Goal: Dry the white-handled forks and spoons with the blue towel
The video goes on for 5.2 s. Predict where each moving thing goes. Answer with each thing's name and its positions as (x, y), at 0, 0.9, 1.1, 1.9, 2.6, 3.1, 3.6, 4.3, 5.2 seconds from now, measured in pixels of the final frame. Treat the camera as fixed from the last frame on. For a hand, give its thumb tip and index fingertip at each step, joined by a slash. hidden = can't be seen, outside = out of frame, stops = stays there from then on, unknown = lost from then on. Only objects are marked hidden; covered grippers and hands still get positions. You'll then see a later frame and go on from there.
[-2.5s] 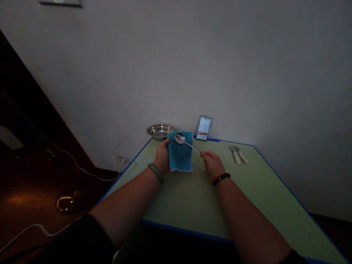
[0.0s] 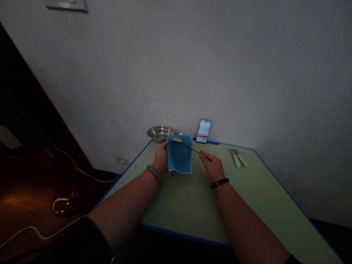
right hand: (201, 155)/(200, 152) (198, 157)/(196, 153) (197, 158)/(195, 154) stops

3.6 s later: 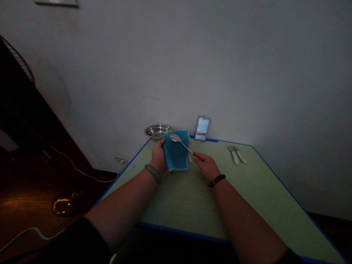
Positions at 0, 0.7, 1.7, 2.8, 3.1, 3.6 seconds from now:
right hand: (194, 157)/(191, 153) (194, 157)/(191, 152) (194, 157)/(191, 152) (197, 155)/(192, 159) stops

